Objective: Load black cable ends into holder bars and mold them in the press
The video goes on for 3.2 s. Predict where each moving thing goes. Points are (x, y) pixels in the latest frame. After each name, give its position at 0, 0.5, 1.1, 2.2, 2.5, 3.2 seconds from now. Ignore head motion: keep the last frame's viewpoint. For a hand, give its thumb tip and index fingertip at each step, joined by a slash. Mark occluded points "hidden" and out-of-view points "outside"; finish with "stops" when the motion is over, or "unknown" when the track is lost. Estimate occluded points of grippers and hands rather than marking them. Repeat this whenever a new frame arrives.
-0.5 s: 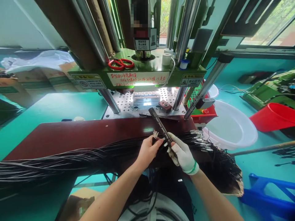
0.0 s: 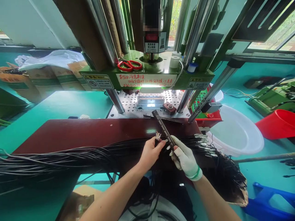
bunch of black cables with metal plugs: (158, 141) (159, 140) (160, 139) (158, 139) (148, 135) (153, 137)
left hand: (165, 141)/(162, 145) (165, 139)/(162, 145) (165, 136)/(161, 144) (163, 137)/(158, 145) (152, 127)/(150, 133) (156, 130)/(154, 136)

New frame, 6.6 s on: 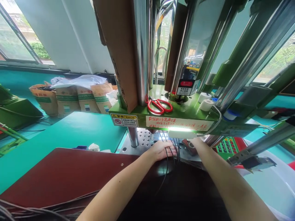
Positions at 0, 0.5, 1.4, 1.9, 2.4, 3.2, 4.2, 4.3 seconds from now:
left hand: (172, 143)/(173, 144) (158, 135)/(159, 132) (162, 135)/(162, 133) unknown

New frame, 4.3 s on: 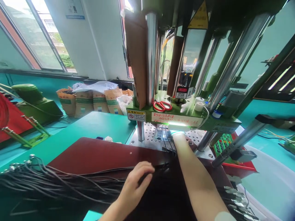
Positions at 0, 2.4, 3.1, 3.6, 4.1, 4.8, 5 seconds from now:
bunch of black cables with metal plugs: (167, 147) (171, 156) stops
bunch of black cables with metal plugs: hidden hidden hidden hidden hidden (230, 198) (240, 201)
left hand: (149, 176)/(154, 174) (116, 210)/(110, 203) outside outside/(174, 207) (182, 191)/(180, 192) (199, 200)/(194, 200) (225, 206)/(220, 205)

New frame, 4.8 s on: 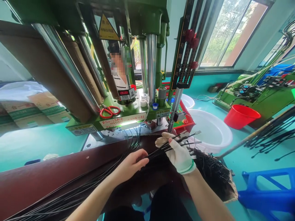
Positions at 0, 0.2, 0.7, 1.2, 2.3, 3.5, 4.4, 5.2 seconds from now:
bunch of black cables with metal plugs: (168, 145) (173, 144) (180, 138) (177, 134) (193, 141) (175, 149) (186, 150) (154, 159)
left hand: (150, 159)/(149, 160) (165, 152)/(164, 154) (170, 149)/(161, 151) (165, 138)/(161, 143) (191, 141)/(188, 146) (169, 150)/(168, 150) (187, 156)/(185, 159) (158, 160)/(157, 165)
right hand: (170, 138)/(166, 133) (178, 138)/(172, 130) (191, 138)/(185, 133) (187, 133)/(183, 132) (201, 140)/(194, 134) unknown

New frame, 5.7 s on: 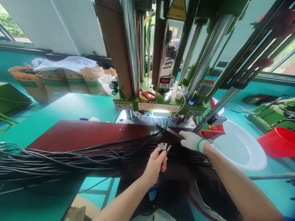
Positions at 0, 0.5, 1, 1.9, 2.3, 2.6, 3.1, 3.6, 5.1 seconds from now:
dark metal holder bar: (175, 133) (196, 145) (190, 143) (185, 143) (186, 141) (186, 140) (187, 141) (185, 140) (184, 144)
bunch of black cables with metal plugs: (162, 149) (183, 157) (186, 158) (183, 157) (182, 153) (182, 153) (177, 146) (180, 150) (177, 148)
left hand: (168, 150)/(164, 154) (192, 161)/(185, 163) (195, 162)/(185, 164) (188, 158)/(184, 161) (189, 156)/(185, 158) (188, 156)/(185, 159) (181, 146)/(182, 152) (188, 151)/(185, 155) (184, 148)/(182, 155)
right hand: (183, 141)/(182, 140) (205, 157)/(196, 155) (200, 158)/(192, 153) (197, 157)/(190, 150) (199, 155)/(192, 146) (198, 155)/(192, 146) (198, 155)/(192, 146) (199, 155)/(192, 147) (196, 158)/(190, 148)

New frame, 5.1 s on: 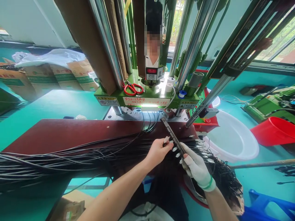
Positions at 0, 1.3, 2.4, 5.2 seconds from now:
bunch of black cables with metal plugs: (150, 125) (150, 125) (150, 125) (151, 119)
left hand: (173, 143)/(171, 151) (168, 139)/(165, 147) (163, 135)/(160, 144) (146, 118)/(146, 118)
right hand: (185, 153)/(180, 143) (186, 153)/(180, 145) (185, 153)/(180, 145) (193, 132)/(193, 117)

